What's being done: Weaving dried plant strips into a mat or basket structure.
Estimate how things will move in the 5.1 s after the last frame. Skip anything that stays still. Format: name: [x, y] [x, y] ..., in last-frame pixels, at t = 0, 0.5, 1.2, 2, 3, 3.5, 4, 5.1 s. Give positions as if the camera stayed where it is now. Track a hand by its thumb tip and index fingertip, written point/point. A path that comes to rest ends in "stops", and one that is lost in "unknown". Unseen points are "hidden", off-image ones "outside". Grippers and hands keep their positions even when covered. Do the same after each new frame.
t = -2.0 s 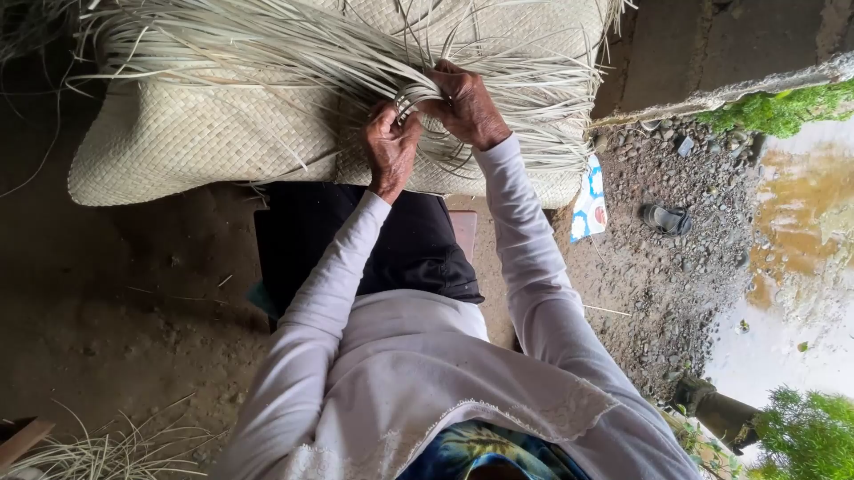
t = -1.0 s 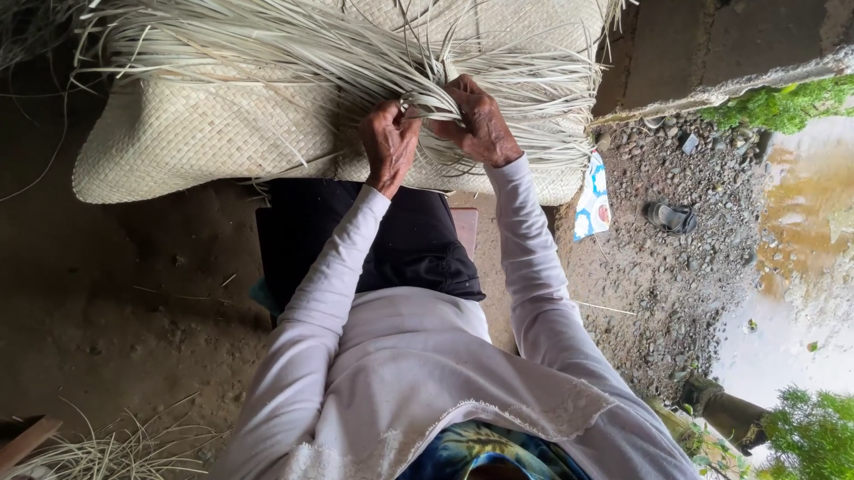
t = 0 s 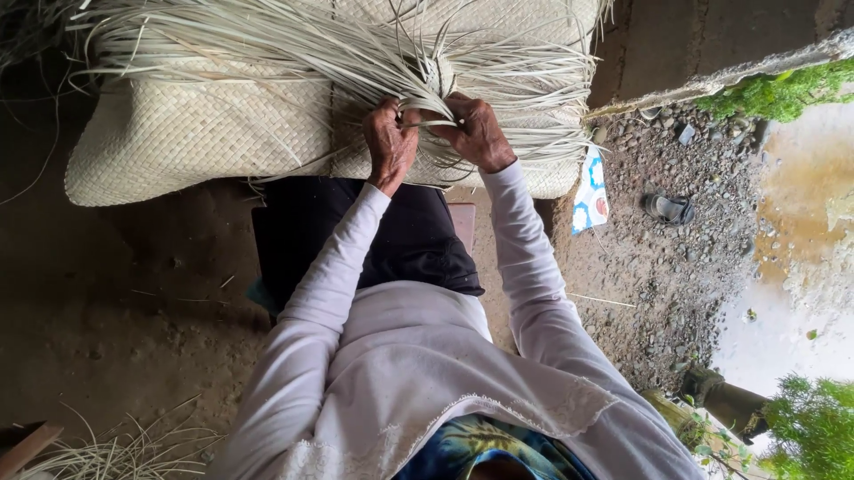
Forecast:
left hand: [409, 107]/[404, 119] [411, 105]/[404, 122] [413, 110]/[409, 121] [420, 111]/[420, 88] [413, 112]/[410, 108] [420, 108]/[418, 104] [415, 102]/[400, 127] [425, 112]/[412, 111]
right hand: [422, 126]/[437, 126] [441, 111]/[444, 127] [428, 133]/[448, 135] [414, 108]/[425, 102] [411, 114]/[418, 103] [445, 122]/[457, 106] [439, 120]/[459, 126] [425, 113]/[420, 103]

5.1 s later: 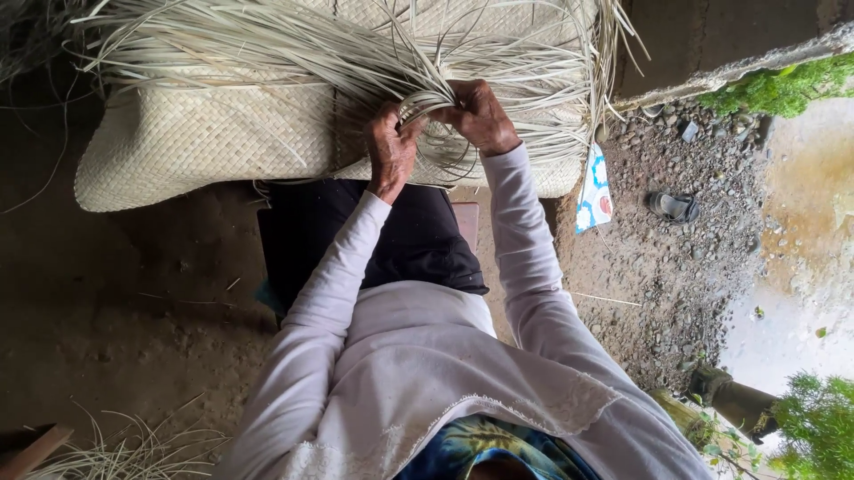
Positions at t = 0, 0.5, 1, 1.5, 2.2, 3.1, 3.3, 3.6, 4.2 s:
small woven piece with long loose plant strips: [427, 93] [427, 88] [431, 96] [436, 99] [439, 101] [449, 99] [448, 99] [448, 90] [433, 86]
left hand: [426, 115]/[413, 114] [420, 119]/[418, 104] [422, 115]/[416, 118] [431, 111]/[431, 120] [432, 124]/[429, 120] [431, 119]/[434, 108] [429, 127]/[434, 118] [429, 112]/[428, 114] [423, 102]/[422, 107]
right hand: [426, 116]/[421, 106] [433, 95]/[441, 98] [435, 128]/[447, 122] [431, 141]/[446, 137] [429, 132]/[444, 132] [451, 140]/[448, 73] [447, 129]/[426, 80] [572, 80]/[578, 71] [519, 146]/[567, 96]

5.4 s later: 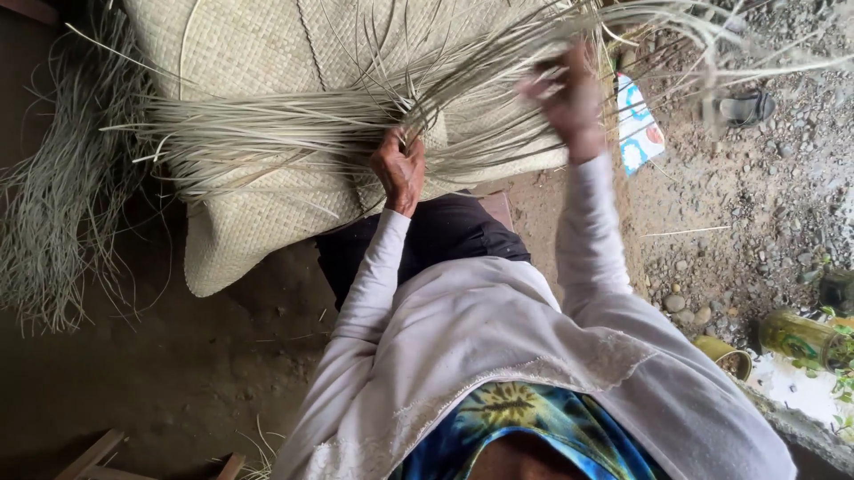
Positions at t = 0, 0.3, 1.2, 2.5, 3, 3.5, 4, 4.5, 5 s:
small woven piece with long loose plant strips: [422, 115] [421, 113] [418, 128] [415, 129] [418, 129] [417, 129] [417, 131] [403, 127] [403, 129]
right hand: [513, 95]/[540, 48] [422, 186]/[441, 130] [434, 181]/[436, 132] [441, 164]/[423, 159] [449, 169]/[425, 163] [449, 179]/[429, 164] [444, 146]/[425, 140] [413, 134]/[411, 131] [406, 138]/[407, 144]

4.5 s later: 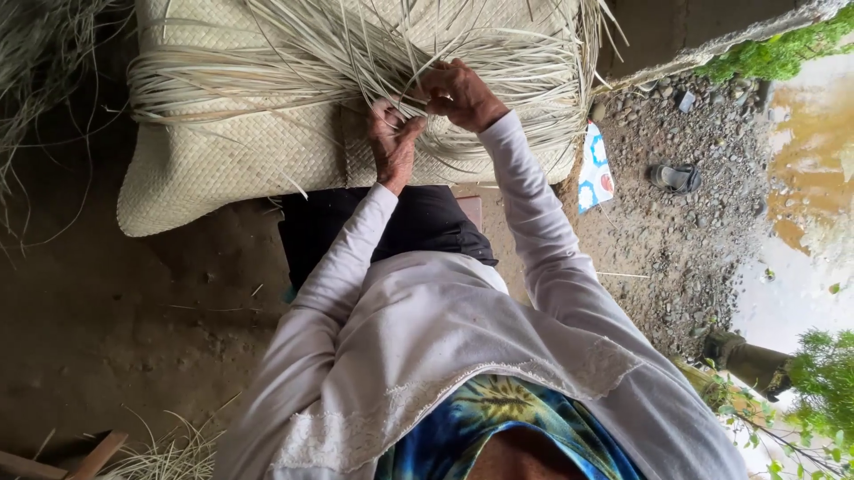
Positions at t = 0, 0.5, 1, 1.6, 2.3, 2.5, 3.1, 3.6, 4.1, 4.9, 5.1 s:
small woven piece with long loose plant strips: [419, 96] [419, 98] [426, 101] [430, 103] [441, 98] [445, 99] [447, 103] [445, 102] [442, 104] [450, 104] [451, 102]
left hand: [426, 117]/[400, 97] [427, 121]/[397, 103] [438, 123]/[434, 114] [446, 118]/[444, 116] [449, 120]/[436, 118] [448, 120]/[437, 120] [458, 122]/[445, 117] [451, 125]/[445, 123] [446, 125]/[447, 119] [453, 127]/[450, 130] [457, 129]/[452, 132]
right hand: [427, 107]/[426, 101] [418, 109]/[418, 114] [418, 107]/[414, 109] [413, 107]/[408, 107] outside/[423, 1] [453, 83]/[450, 86] [450, 125]/[458, 117] [444, 115]/[454, 113] [450, 113]/[453, 112] [453, 120]/[454, 117] [454, 128]/[460, 120]

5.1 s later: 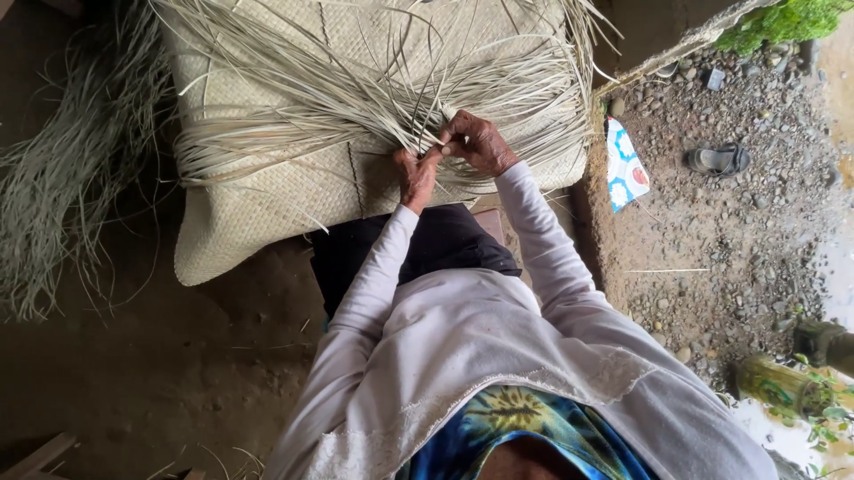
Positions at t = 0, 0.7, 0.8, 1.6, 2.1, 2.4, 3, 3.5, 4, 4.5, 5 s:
small woven piece with long loose plant strips: [432, 125] [441, 122] [445, 122] [452, 126] [452, 129] [451, 131] [461, 132] [450, 131] stops
left hand: [444, 148]/[441, 152] [441, 146]/[438, 150] [444, 144]/[427, 148] [444, 140]/[413, 142] [454, 146]/[431, 154] [456, 129]/[422, 155] [349, 158]/[322, 130] [327, 222]/[319, 222] [444, 156]/[425, 158] [438, 143]/[410, 140] [432, 151]/[411, 149]
right hand: [437, 148]/[441, 140] [453, 133]/[461, 134] [461, 134]/[460, 136] [466, 140]/[462, 139] [463, 150]/[461, 146] [451, 163]/[445, 154] [448, 157]/[460, 142] [446, 154]/[447, 147] [370, 245]/[378, 243] [330, 302]/[336, 306] [456, 133]/[451, 131]

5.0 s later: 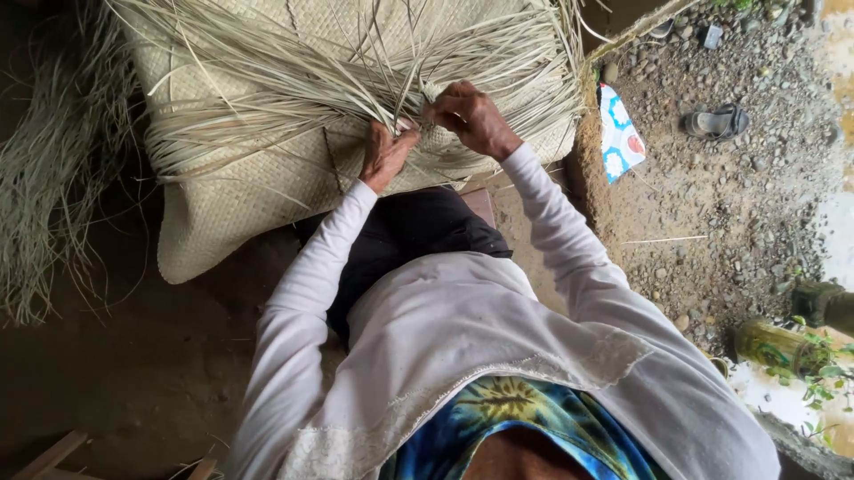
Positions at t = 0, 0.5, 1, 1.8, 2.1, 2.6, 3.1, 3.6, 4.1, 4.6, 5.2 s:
left hand: [415, 134]/[394, 133] [420, 131]/[395, 133] [406, 104]/[393, 129] [413, 118]/[400, 126] [418, 115]/[410, 124] [419, 110]/[396, 124] [436, 131]/[404, 132] [435, 131]/[407, 132] [431, 122]/[394, 133] [419, 141]/[411, 130] [384, 164]/[391, 151]
right hand: [435, 115]/[430, 113] [416, 111]/[417, 112] [420, 138]/[413, 123] [418, 132]/[424, 128] [419, 136]/[425, 131] [418, 133]/[425, 129] [429, 121]/[431, 121] [429, 131]/[428, 134] [431, 132]/[430, 130] [421, 148]/[414, 135] [424, 139]/[414, 128]

